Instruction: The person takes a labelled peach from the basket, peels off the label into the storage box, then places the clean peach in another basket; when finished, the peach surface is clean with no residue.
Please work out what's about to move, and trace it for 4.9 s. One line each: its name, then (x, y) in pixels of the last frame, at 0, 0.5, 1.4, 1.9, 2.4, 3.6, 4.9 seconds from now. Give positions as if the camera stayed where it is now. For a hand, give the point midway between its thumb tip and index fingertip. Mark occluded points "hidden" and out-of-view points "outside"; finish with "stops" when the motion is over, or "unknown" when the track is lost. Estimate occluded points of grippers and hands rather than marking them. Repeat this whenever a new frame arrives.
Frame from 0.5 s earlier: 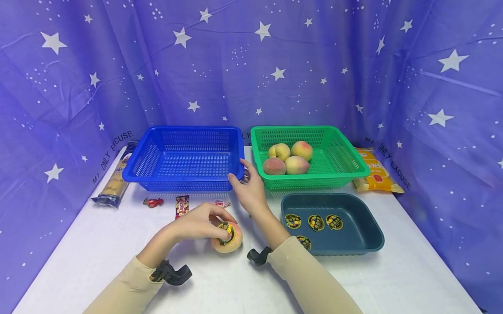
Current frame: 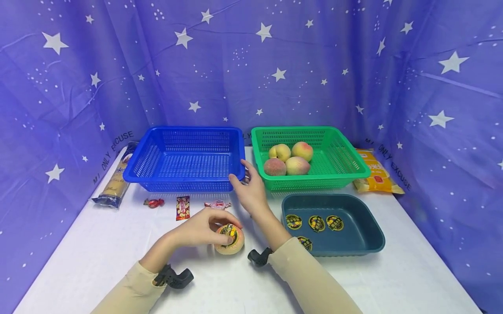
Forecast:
pink and yellow peach: (229, 239) (229, 239) (228, 239) (228, 239) (229, 240) (229, 240) (260, 218)
round black and yellow label: (228, 235) (227, 235) (227, 235) (228, 236) (261, 219) (323, 239) (324, 245)
left hand: (247, 232) (244, 238) (239, 234) (240, 237) (241, 238) (242, 241) (273, 216)
right hand: (247, 167) (250, 177) (236, 231) (240, 233) (274, 214) (332, 233) (371, 167)

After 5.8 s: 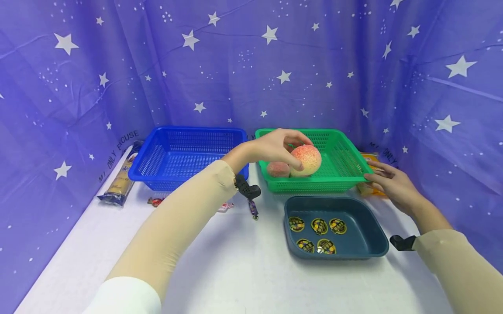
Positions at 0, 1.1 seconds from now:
pink and yellow peach: (305, 160) (326, 158)
left hand: (319, 157) (339, 156)

